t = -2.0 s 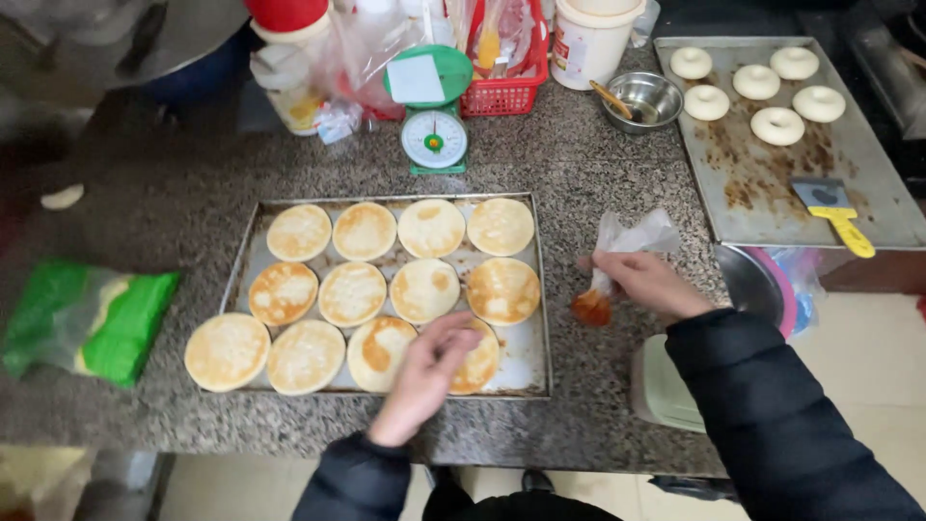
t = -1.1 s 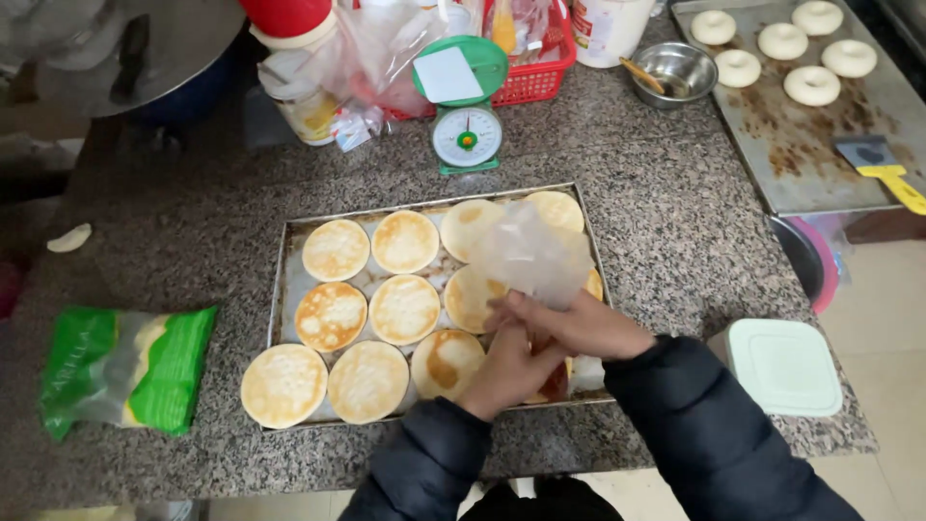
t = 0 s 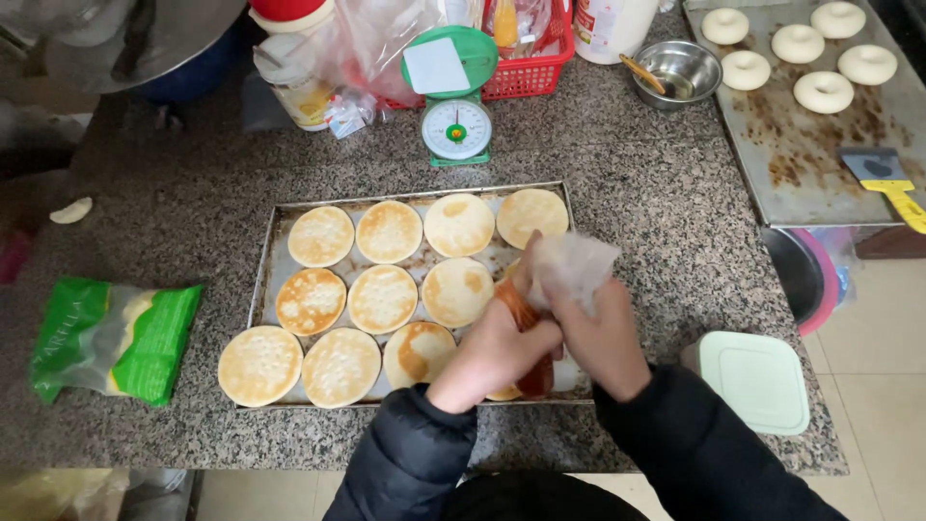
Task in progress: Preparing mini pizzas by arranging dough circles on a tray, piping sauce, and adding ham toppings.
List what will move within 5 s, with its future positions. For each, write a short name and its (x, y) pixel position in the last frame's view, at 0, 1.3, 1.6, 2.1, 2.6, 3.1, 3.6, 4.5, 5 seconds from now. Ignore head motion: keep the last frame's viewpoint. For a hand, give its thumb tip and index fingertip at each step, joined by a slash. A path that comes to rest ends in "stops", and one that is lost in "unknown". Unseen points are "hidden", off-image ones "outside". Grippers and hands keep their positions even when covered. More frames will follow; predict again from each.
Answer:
clear piping bag of red sauce: (541, 307) (434, 319) (439, 324) (431, 258) (478, 169) (518, 175) (514, 178) (505, 197) (473, 180)
left hand: (556, 325)/(535, 241) (408, 263)/(449, 317) (460, 271)/(467, 308) (423, 202)/(447, 254) (498, 134)/(505, 176) (546, 154)/(548, 174) (514, 154)/(528, 162) (494, 158)/(506, 179) (484, 148)/(493, 176)
right hand: (543, 274)/(547, 285) (538, 329)/(525, 337) (558, 321)/(553, 324) (559, 280)/(557, 285) (585, 275)/(618, 239) (580, 281)/(619, 242) stops

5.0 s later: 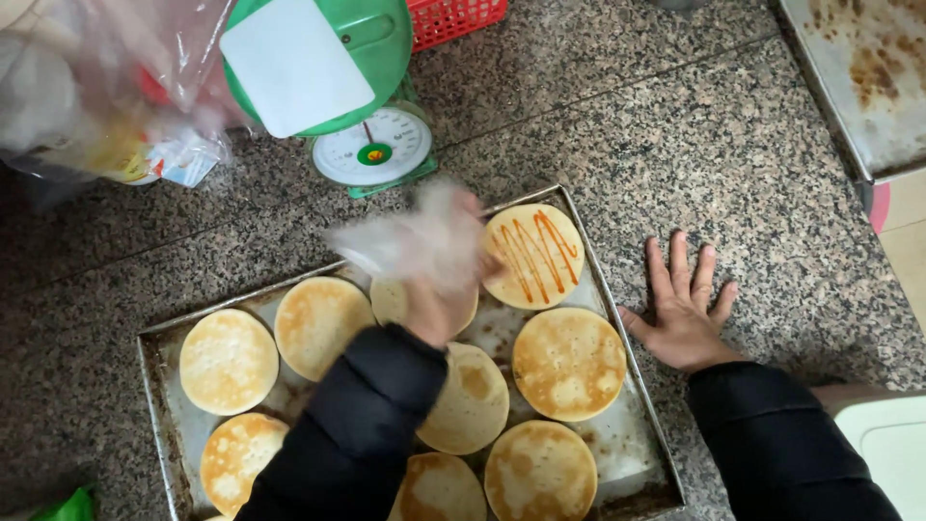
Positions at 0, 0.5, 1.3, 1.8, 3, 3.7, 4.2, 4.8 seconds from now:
clear piping bag of red sauce: (430, 246) (365, 251) (350, 273) (376, 327) (206, 334) (220, 328) (248, 373) (215, 378)
left hand: (432, 190)/(458, 226) (377, 208)/(417, 213) (376, 239)/(368, 218) (349, 270)/(349, 255) (219, 275)/(266, 313) (220, 272)/(254, 304) (221, 307)/(250, 338) (213, 318)/(235, 348)
right hand: (612, 309)/(649, 239) (616, 309)/(652, 237) (642, 316)/(668, 239) (647, 315)/(671, 237) (656, 311)/(677, 235) (655, 305)/(682, 230) (696, 250)/(691, 241) (431, 400)/(426, 381)

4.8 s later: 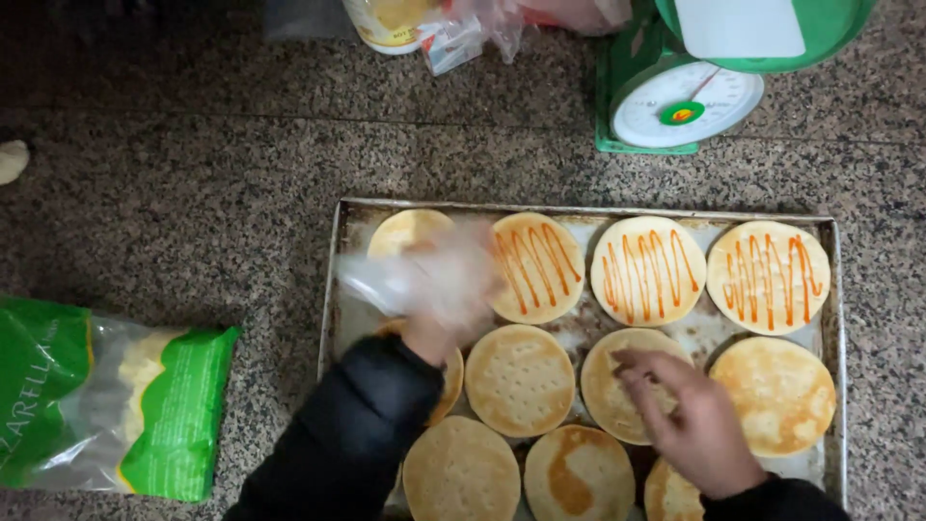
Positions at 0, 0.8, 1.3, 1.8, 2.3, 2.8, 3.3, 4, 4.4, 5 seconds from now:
clear piping bag of red sauce: (434, 275) (333, 238) (390, 271) (294, 238) (338, 297) (307, 286) (336, 354) (320, 350) (299, 370) (299, 392)
left hand: (460, 214)/(459, 253) (359, 182)/(357, 179) (361, 188)/(366, 198) (307, 195)/(323, 218) (307, 226)/(332, 261) (297, 234)/(331, 280) (344, 315)/(354, 304) (324, 311)/(361, 305) (272, 340)/(316, 303) (315, 376)/(320, 343)
right hand: (628, 380)/(615, 359) (517, 432)/(507, 384) (518, 416)/(508, 366) (506, 418)/(501, 374) (494, 425)/(489, 380) (502, 433)/(494, 389) (504, 447)/(499, 400) (506, 460)/(499, 414) (497, 470)/(487, 421) (496, 471)/(481, 425)

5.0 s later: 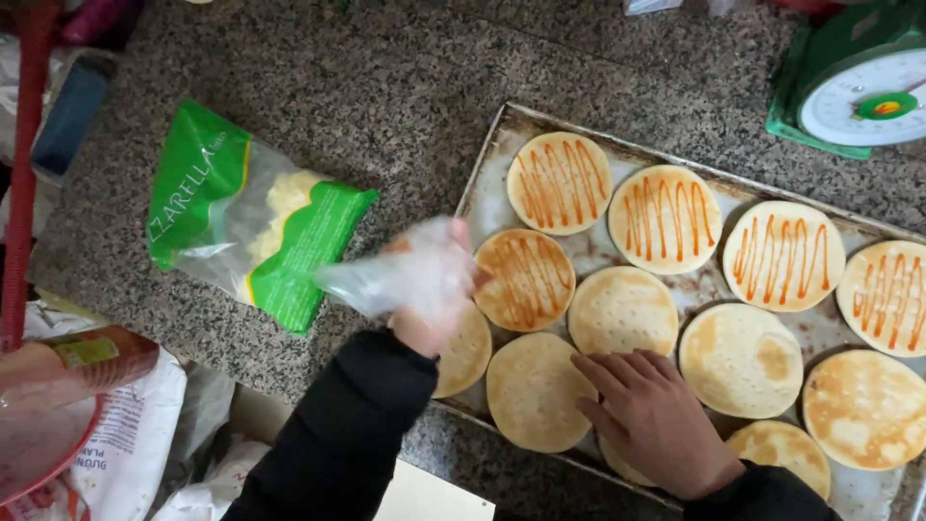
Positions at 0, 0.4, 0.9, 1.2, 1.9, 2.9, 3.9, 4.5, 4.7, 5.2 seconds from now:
clear piping bag of red sauce: (412, 275) (447, 307) (389, 344) (371, 321) (324, 342) (314, 389) (517, 388) (482, 395) (543, 472) (438, 420)
left hand: (431, 265)/(443, 238) (441, 274)/(466, 264) (408, 300)/(439, 319) (370, 286)/(412, 282) (295, 332)/(360, 301) (279, 379)/(320, 356) (510, 369)/(546, 353) (473, 394)/(499, 377) (456, 457)/(513, 454) (485, 378)/(494, 375)
right hand: (576, 403)/(571, 358) (570, 406)/(564, 359) (554, 420)/(544, 373) (549, 426)/(540, 380) (542, 435)/(529, 389) (544, 436)/(534, 393) (640, 450)/(633, 409) (633, 456)/(626, 413) (631, 460)/(626, 417) (630, 464)/(622, 420)

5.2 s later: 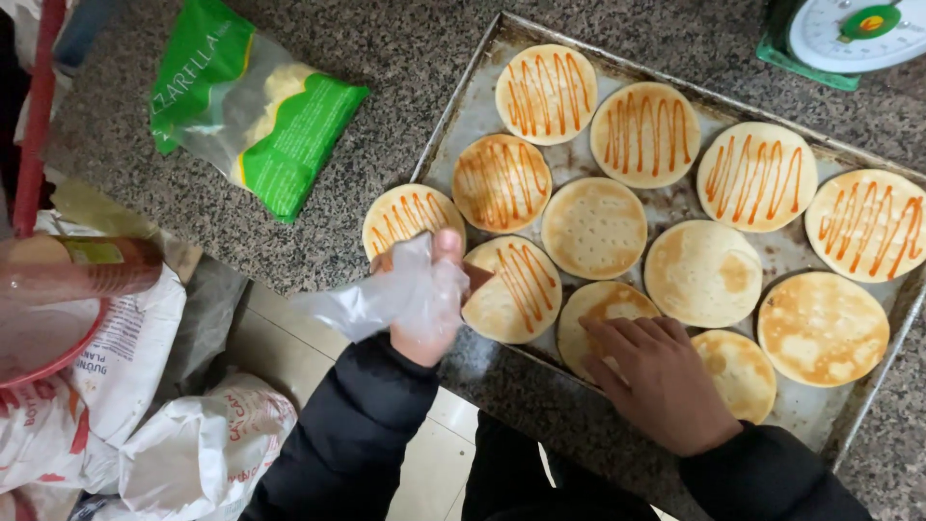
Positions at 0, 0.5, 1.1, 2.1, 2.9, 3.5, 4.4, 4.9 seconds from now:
clear piping bag of red sauce: (402, 292) (438, 337) (375, 289) (530, 199) (579, 247) (556, 240) (549, 172) (690, 274)
left hand: (451, 260)/(459, 256) (382, 322)/(426, 312) (427, 239)/(445, 278) (553, 188)/(554, 207) (529, 228)/(550, 210) (495, 216)/(534, 215) (605, 131)/(612, 195) (710, 245)/(700, 253)
right hand: (584, 361)/(581, 322) (572, 365)/(568, 326) (605, 355)/(605, 320) (650, 337)/(655, 300) (642, 333)/(644, 300) (634, 332)/(637, 296) (689, 354)/(696, 317) (737, 375)/(745, 339)

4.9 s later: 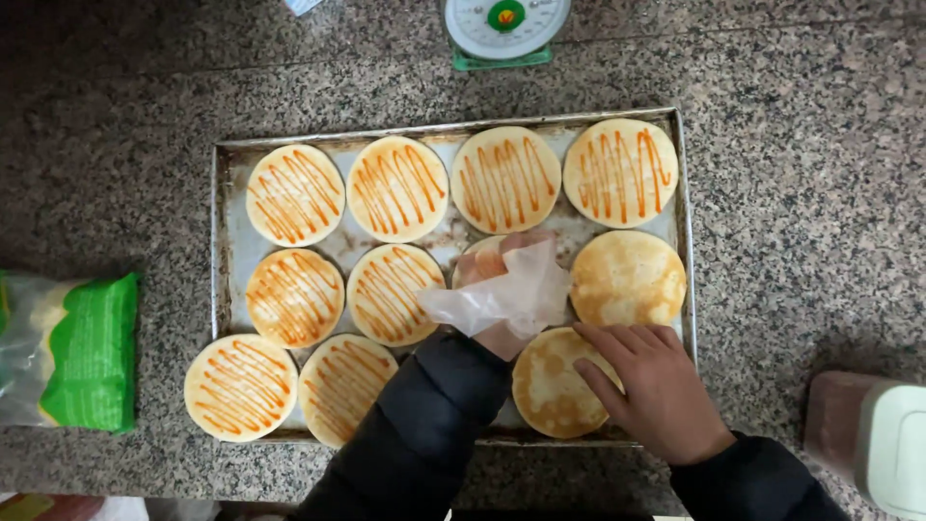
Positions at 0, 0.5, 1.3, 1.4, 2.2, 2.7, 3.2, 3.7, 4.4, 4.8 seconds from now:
clear piping bag of red sauce: (506, 289) (439, 278) (449, 335) (412, 309) (420, 327) (539, 292) (623, 279) (552, 264) (597, 316) (584, 330)
left hand: (506, 258)/(509, 263) (437, 311)/(458, 271) (434, 315)/(444, 301) (407, 301)/(432, 286) (426, 279)/(416, 291) (528, 253)/(572, 242) (652, 265)/(651, 252) (550, 235)/(599, 222) (529, 303)/(578, 294) (566, 321)/(557, 326)
right hand: (578, 368)/(574, 328) (577, 368)/(573, 328) (577, 371)/(572, 333) (573, 373)/(570, 333) (586, 380)/(583, 340) (653, 385)/(651, 345) (678, 393)/(678, 354) (671, 394)/(668, 353) (657, 400)/(658, 361) (660, 401)/(659, 360)

